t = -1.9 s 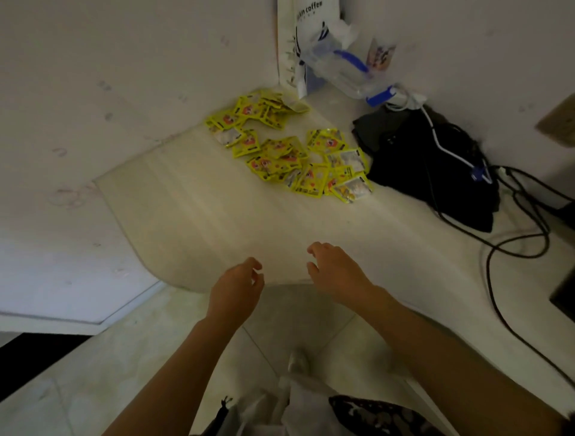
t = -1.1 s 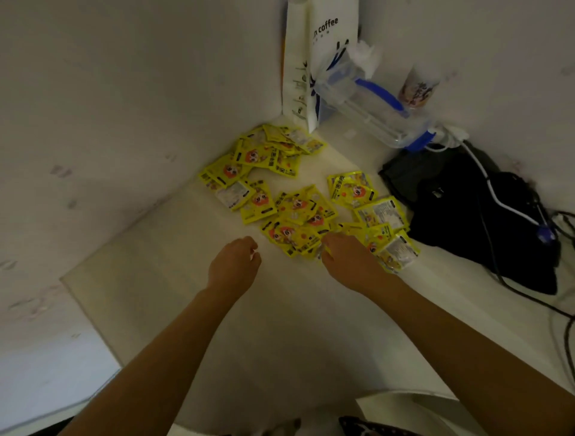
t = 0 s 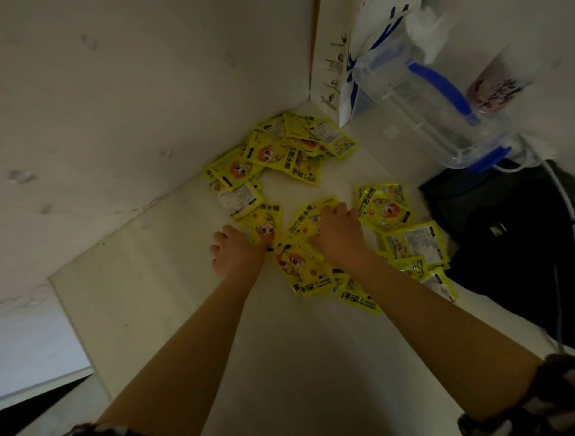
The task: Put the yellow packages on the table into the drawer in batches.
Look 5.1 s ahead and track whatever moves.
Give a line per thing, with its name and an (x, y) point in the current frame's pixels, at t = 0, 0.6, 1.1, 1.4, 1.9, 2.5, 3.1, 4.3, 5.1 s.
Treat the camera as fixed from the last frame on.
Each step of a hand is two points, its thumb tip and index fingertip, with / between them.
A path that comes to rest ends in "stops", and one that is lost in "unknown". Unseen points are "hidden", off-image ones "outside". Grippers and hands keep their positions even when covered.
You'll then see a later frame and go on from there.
bunch of yellow packets: (261, 227) (261, 246) (245, 281) (275, 282) (277, 273) (290, 261) (283, 257) (318, 257) (318, 337)
bunch of yellow packets: (312, 222) (329, 249) (319, 258) (315, 262) (326, 269) (371, 295) (375, 300) (398, 308) (406, 400)
left hand: (270, 236)/(230, 233) (265, 252)/(239, 230) (261, 281)/(255, 285) (287, 280)/(283, 279) (287, 274)/(283, 273) (302, 260)/(295, 259) (292, 253)/(284, 252) (316, 261)/(311, 257) (311, 339)/(314, 329)
right hand: (310, 236)/(328, 213) (334, 256)/(340, 242) (315, 262)/(329, 245) (312, 271)/(329, 249) (321, 273)/(327, 261) (378, 289)/(403, 297) (377, 295)/(386, 299) (401, 303)/(420, 312) (413, 401)/(412, 392)

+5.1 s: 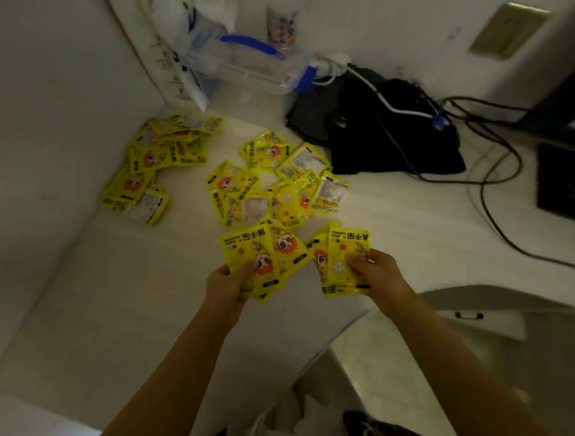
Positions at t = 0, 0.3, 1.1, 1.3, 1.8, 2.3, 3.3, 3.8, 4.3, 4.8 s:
bunch of yellow packets: (261, 259) (323, 280) outside outside outside outside outside outside outside outside
bunch of yellow packets: (343, 262) (418, 312) outside outside outside outside outside outside outside outside
left hand: (257, 265)/(256, 258) (318, 287)/(320, 280) outside outside outside outside outside outside outside outside
right hand: (346, 258)/(344, 254) (419, 311)/(417, 306) outside outside outside outside outside outside outside outside

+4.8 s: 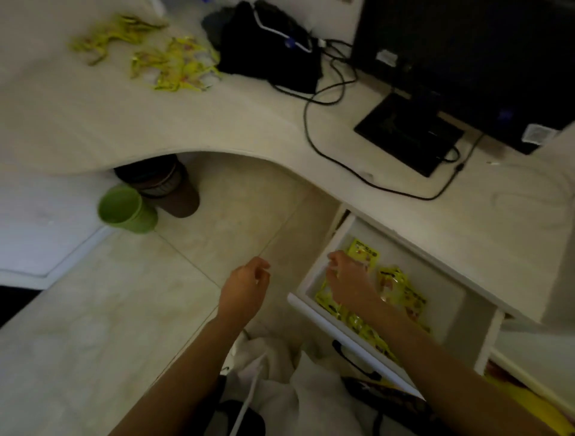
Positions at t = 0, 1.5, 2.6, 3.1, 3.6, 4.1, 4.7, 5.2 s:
bunch of yellow packets: hidden (115, 48) (128, 48) (116, 54) (125, 31) (136, 29) (123, 30) (109, 37)
bunch of yellow packets: hidden (168, 52) (190, 70) (182, 60) (162, 51) (168, 61) (166, 55) (183, 47)
left hand: (263, 270)/(269, 265) (103, 109)/(110, 110) (142, 78)/(156, 69) (132, 78)/(130, 75) (137, 41)/(133, 55) (152, 41)/(148, 51) (137, 48)/(133, 50) (123, 61)/(121, 59)
right hand: (329, 264)/(328, 255) (153, 92)/(159, 89) (206, 90)/(201, 81) (190, 79)/(195, 76) (166, 62)/(173, 70) (174, 66)/(182, 77) (173, 60)/(183, 64) (192, 49)/(198, 54)

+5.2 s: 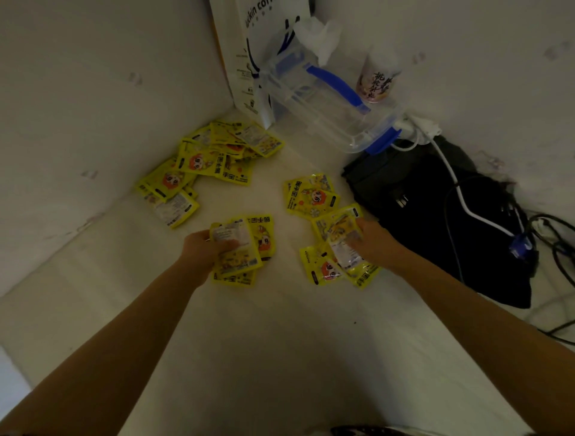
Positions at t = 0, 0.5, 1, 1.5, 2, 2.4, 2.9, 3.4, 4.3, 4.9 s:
bunch of yellow packets: (241, 246) (249, 243) (264, 244) (266, 258) (269, 307) (242, 351) outside outside outside outside
bunch of yellow packets: (345, 245) (334, 257) (332, 261) (345, 266) (358, 300) (332, 361) outside outside outside outside
left hand: (239, 245)/(233, 237) (249, 236)/(238, 233) (263, 237)/(248, 234) (260, 251)/(252, 249) (260, 293)/(255, 290) (240, 328)/(238, 318) (263, 408)/(264, 390) outside outside outside
right hand: (349, 235)/(349, 232) (339, 248)/(329, 234) (342, 253)/(330, 237) (346, 254)/(347, 246) (360, 286)/(363, 276) (349, 355)/(346, 339) outside outside outside outside

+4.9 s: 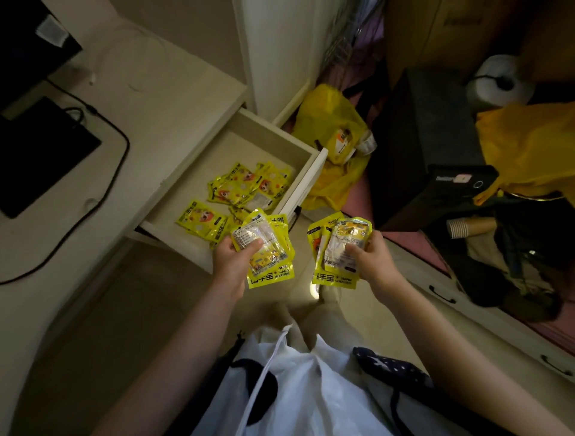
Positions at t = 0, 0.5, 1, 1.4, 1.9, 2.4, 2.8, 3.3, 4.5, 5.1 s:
bunch of yellow packets: (264, 248) (276, 214) (263, 219) (236, 217) (227, 216) (225, 217) (219, 211) (217, 210) (217, 210) hidden
bunch of yellow packets: (341, 249) (341, 191) (313, 176) (280, 173) (255, 185) (260, 182) (255, 174) (252, 173) (252, 173) hidden
left hand: (262, 242)/(252, 232) (279, 196)/(265, 192) (258, 200)/(248, 201) (229, 198)/(220, 200) (217, 194)/(209, 208) (212, 207)/(209, 209) (214, 207)/(207, 211) (262, 227)/(254, 227) outside outside
right hand: (348, 244)/(354, 235) (353, 164)/(355, 154) (315, 146)/(314, 139) (273, 141)/(271, 137) (245, 158)/(243, 158) (258, 159)/(261, 163) (269, 156)/(268, 158) (284, 188)/(273, 186) outside outside

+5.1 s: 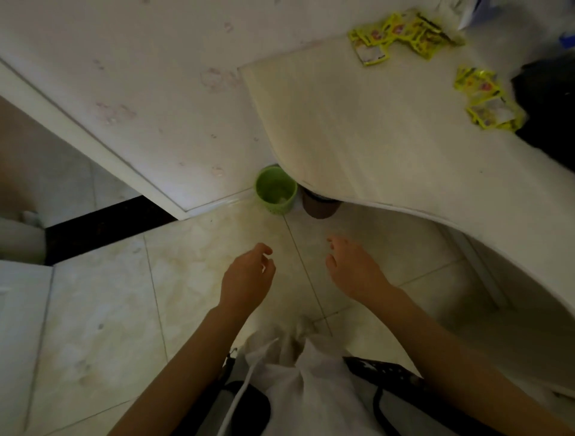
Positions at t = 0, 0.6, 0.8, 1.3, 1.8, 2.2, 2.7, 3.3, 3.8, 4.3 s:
bunch of yellow packets: (477, 84) (477, 84) (477, 84) (477, 84) (477, 84) (477, 84) (478, 84) (432, 77) (434, 79) (426, 81)
bunch of yellow packets: (494, 113) (494, 113) (494, 113) (494, 113) (494, 113) (495, 110) (487, 120) (455, 119) (460, 118) (447, 116)
left hand: (270, 257)/(270, 248) (255, 134)/(258, 132) (261, 108)/(265, 106) (322, 76)/(326, 75) (391, 70)/(395, 72) (451, 66)/(457, 67) (466, 87)/(483, 79) (415, 79)/(430, 68) (434, 77)/(431, 69) (422, 77)/(425, 70)
right hand: (329, 251)/(328, 240) (313, 139)/(316, 133) (321, 118)/(326, 113) (373, 84)/(378, 83) (444, 86)/(449, 86) (491, 99)/(514, 108) (475, 108)/(509, 113) (462, 110)/(477, 111) (472, 102)/(475, 115) (450, 104)/(462, 106)

